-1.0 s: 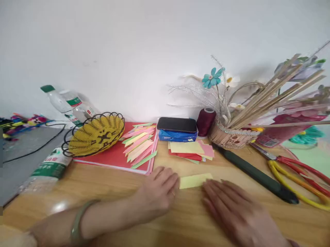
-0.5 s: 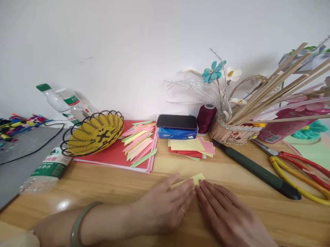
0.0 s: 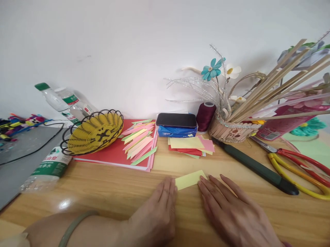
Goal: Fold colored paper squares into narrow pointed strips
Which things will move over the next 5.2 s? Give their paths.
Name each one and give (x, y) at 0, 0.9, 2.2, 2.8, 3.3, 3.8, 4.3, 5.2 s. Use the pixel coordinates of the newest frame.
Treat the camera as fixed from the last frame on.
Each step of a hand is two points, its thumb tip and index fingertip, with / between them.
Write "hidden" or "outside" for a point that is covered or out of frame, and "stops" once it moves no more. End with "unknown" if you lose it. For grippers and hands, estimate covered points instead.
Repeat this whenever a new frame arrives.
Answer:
yellow paper piece: (190, 180) (193, 194) (199, 183) (198, 178) (199, 175) (196, 175) stops
left hand: (175, 209)/(177, 189) (181, 192)/(186, 188) (187, 197)/(193, 191) (180, 195)/(184, 189) (181, 202)/(186, 194) (185, 203)/(191, 194) (186, 203)/(191, 193) (182, 201)/(187, 191)
right hand: (215, 202)/(200, 188) (205, 193)/(206, 199) (211, 207)/(193, 199) (206, 199)/(194, 191) (200, 193)/(198, 198) (198, 187)/(202, 196) (198, 186)/(200, 195) (208, 193)/(202, 190)

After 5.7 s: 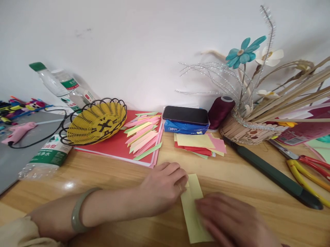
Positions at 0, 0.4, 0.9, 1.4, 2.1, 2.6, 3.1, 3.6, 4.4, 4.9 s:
yellow paper piece: (196, 207) (199, 211) (202, 214) (204, 217) (204, 217) (205, 217) (204, 219) (204, 217) (205, 217) (200, 186)
left hand: (186, 184)/(185, 182) (191, 185)/(188, 186) (187, 186)/(187, 186) (191, 187)/(188, 190) (192, 190)/(187, 192) (189, 196)/(191, 193) (193, 195)/(191, 192) (188, 195)/(194, 193) (185, 192)/(191, 192) (192, 200)/(193, 199)
right hand: (207, 210)/(198, 205) (200, 183)/(201, 184) (206, 194)/(196, 190) (211, 202)/(194, 191) (212, 204)/(195, 190) (210, 205)/(195, 195) (204, 194)/(191, 188) (214, 199)/(195, 194) (228, 217)/(206, 200) (213, 213)/(200, 205)

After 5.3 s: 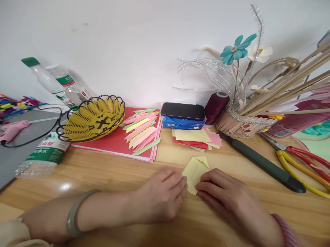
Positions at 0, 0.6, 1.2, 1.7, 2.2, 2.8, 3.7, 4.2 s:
yellow paper piece: (195, 174) (191, 173) (192, 172) (194, 172) (196, 201) (197, 208) stops
left hand: (182, 194)/(187, 186) (182, 204)/(184, 195) (182, 199)/(186, 195) (182, 201)/(186, 192) (187, 188)/(184, 181) (186, 182)/(183, 184) (185, 187)/(180, 190) (187, 193)/(184, 191)
right hand: (202, 191)/(197, 194) (198, 182)/(199, 191) (200, 183)/(198, 186) (220, 199)/(199, 189) (201, 202)/(194, 204) (202, 192)/(194, 191) (209, 204)/(192, 192) (210, 205)/(193, 194)

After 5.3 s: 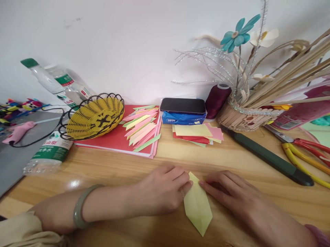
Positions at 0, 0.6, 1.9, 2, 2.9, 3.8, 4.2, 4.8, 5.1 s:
yellow paper piece: (197, 203) (190, 183) (193, 174) stops
left hand: (185, 189)/(187, 186) (186, 183)/(190, 180) (183, 177)/(183, 182) (183, 176)/(183, 181) (180, 174)/(179, 179) (182, 175)/(180, 180) (180, 176)/(180, 178) (183, 188)/(193, 181) (170, 186)/(180, 181)
right hand: (216, 199)/(197, 186) (208, 187)/(196, 180) (209, 179)/(208, 186) (209, 178)/(210, 186) (210, 176)/(212, 185) (210, 175)/(213, 183) (210, 178)/(213, 182) (229, 199)/(203, 184) (231, 199)/(202, 183)

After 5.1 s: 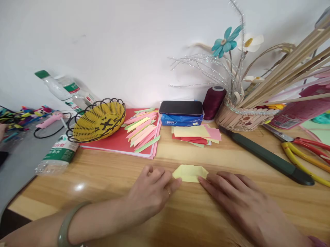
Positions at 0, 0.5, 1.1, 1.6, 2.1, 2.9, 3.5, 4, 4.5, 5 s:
yellow paper piece: (190, 174) (189, 181) (191, 173) (190, 171) (190, 170) stops
left hand: (170, 186)/(179, 180) (179, 177)/(180, 166) (185, 175)/(186, 171) (180, 174)/(179, 171) (180, 172)/(181, 174) (181, 170)/(185, 168) (179, 169)/(180, 172) (178, 168)/(179, 171) (177, 168)/(177, 171) (178, 169)/(186, 167)
right hand: (228, 197)/(200, 182) (214, 239)/(186, 220) (213, 180)/(200, 173) (206, 177)/(198, 173) (207, 173)/(202, 173) (209, 177)/(200, 171) (203, 169)/(203, 173) (202, 168)/(203, 173) (203, 167)/(204, 174) (204, 169)/(200, 164)

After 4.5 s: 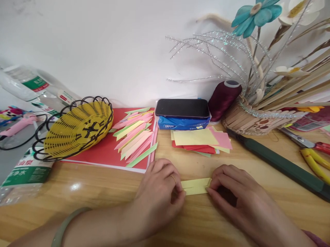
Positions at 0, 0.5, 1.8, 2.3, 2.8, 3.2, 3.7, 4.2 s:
left hand: (180, 187)/(180, 192) (180, 187)/(190, 185) (177, 210)/(190, 193) (179, 210)/(188, 193) (177, 204)/(178, 198) (181, 198)/(182, 194) (179, 185)/(177, 190) (176, 181)/(176, 184)
right hand: (211, 186)/(213, 195) (213, 187)/(207, 180) (231, 215)/(199, 192) (241, 213)/(207, 192) (229, 207)/(204, 190) (221, 206)/(204, 196) (212, 188)/(207, 195) (208, 176)/(215, 185)

